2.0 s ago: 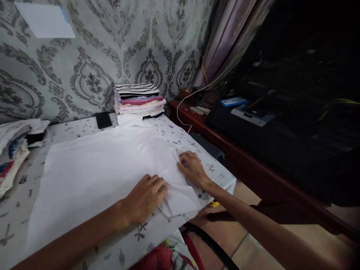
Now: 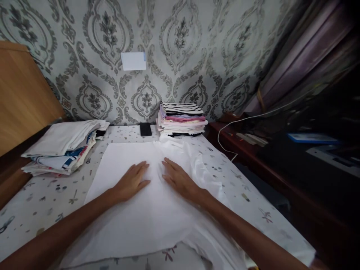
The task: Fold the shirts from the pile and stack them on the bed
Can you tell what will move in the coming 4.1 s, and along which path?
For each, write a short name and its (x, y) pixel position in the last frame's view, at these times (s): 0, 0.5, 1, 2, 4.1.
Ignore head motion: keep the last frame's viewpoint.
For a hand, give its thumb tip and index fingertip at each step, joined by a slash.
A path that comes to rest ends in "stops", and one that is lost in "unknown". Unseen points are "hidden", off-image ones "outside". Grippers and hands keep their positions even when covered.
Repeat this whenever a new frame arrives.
left hand: (147, 179)/(147, 165) (120, 149)/(119, 144) (123, 143)/(120, 143) unknown
right hand: (168, 174)/(165, 164) (183, 141)/(185, 142) (181, 131)/(180, 131) (199, 150)/(198, 157) unknown

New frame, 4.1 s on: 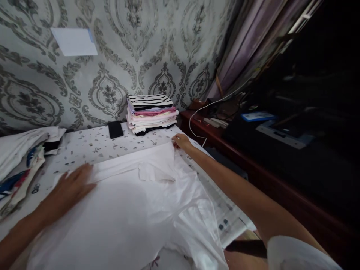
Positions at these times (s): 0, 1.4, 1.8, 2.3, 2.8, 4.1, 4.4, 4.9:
white T-shirt: (127, 206) (131, 201) (136, 203) (128, 208) (131, 218) (122, 204) (121, 207) (129, 210)
left hand: (91, 184)/(95, 167) (162, 173)/(165, 173) (176, 150)/(174, 150) (165, 172)/(165, 166) (152, 176)/(157, 176) (108, 193)/(113, 187) (96, 184)/(97, 177) (40, 196)/(49, 182)

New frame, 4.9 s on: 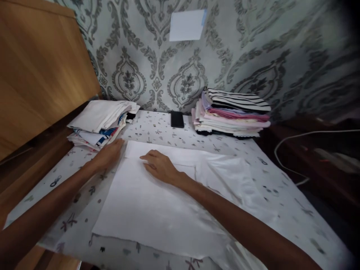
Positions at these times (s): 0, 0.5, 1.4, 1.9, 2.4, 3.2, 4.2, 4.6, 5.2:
white T-shirt: (177, 199) (173, 194) (169, 193) (170, 195) (177, 185) (177, 185) (183, 185) (185, 191) (191, 190)
left hand: (122, 149)/(126, 142) (154, 151)/(154, 141) unknown
right hand: (147, 163)/(141, 159) (176, 154)/(176, 145) outside outside (272, 216)/(276, 225) (248, 199)/(235, 185) (285, 197)/(271, 191) (307, 235)/(286, 225) (301, 232)/(283, 219)

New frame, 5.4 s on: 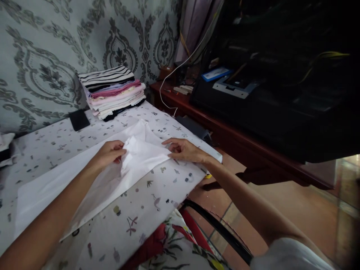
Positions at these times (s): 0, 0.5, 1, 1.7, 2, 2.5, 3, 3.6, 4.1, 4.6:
white T-shirt: (101, 180) (101, 177) (102, 177) (104, 174) (102, 176) (103, 177) (98, 177) (90, 179) (96, 175) (93, 177)
left hand: (130, 151)/(126, 150) (127, 145)/(123, 148) (125, 148)/(123, 149) (123, 138)/(123, 139) (122, 139)/(123, 140) (121, 140)/(122, 140) (80, 187)/(79, 189) (36, 214)/(34, 222) (24, 229)/(25, 229) (22, 209)/(30, 205)
right hand: (167, 157)/(162, 146) (169, 149)/(162, 145) (170, 148)/(162, 143) (168, 145)/(165, 142) (168, 150)/(162, 141) (165, 146)/(159, 138) (132, 143)/(130, 135) (126, 136)/(130, 135) (129, 139)/(129, 139) (123, 138)/(129, 139)

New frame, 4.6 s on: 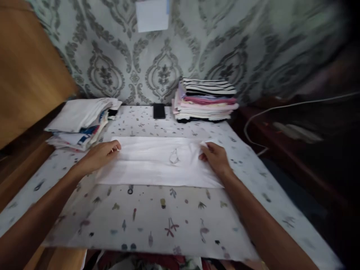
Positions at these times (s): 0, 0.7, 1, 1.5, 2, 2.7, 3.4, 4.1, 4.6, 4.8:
white T-shirt: (159, 161) (161, 163) (159, 163) (155, 161) (159, 160) (159, 159) (168, 160) (166, 164) (161, 163) (162, 163)
left hand: (118, 152)/(120, 151) (181, 148)/(180, 147) (173, 145)/(176, 144) (200, 164)/(201, 150) (199, 164)/(200, 150) (203, 163)/(203, 151) (204, 196)/(213, 176) (141, 160)/(144, 148) (205, 146)/(227, 140) (204, 146)/(222, 143)
right hand: (198, 145)/(200, 149) (206, 143)/(203, 147) (207, 145)/(204, 141) (209, 146)/(206, 142) (259, 164)/(250, 160) (242, 183)/(246, 191) (238, 181)/(239, 177) (245, 180)/(239, 176) (238, 183)/(244, 187) (241, 182)/(248, 189)

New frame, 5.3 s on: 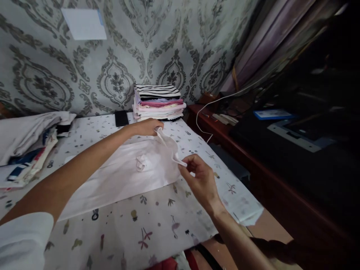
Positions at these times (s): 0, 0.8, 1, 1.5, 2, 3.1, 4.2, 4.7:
white T-shirt: (124, 174) (113, 177) (114, 176) (116, 174) (119, 172) (87, 178) (92, 177) (97, 177)
left hand: (155, 134)/(157, 134) (134, 140)/(141, 139) (153, 152)/(157, 143) (143, 144)/(145, 141) (141, 142)/(143, 139) (101, 148)/(109, 143) (103, 146)/(109, 141) (120, 145)/(124, 138)
right hand: (179, 164)/(181, 166) (137, 182)/(135, 184) (135, 185)/(132, 171) (159, 177)/(164, 173) (157, 173)/(166, 179) (101, 192)/(102, 194) (83, 204)/(84, 202) (89, 225)/(88, 202)

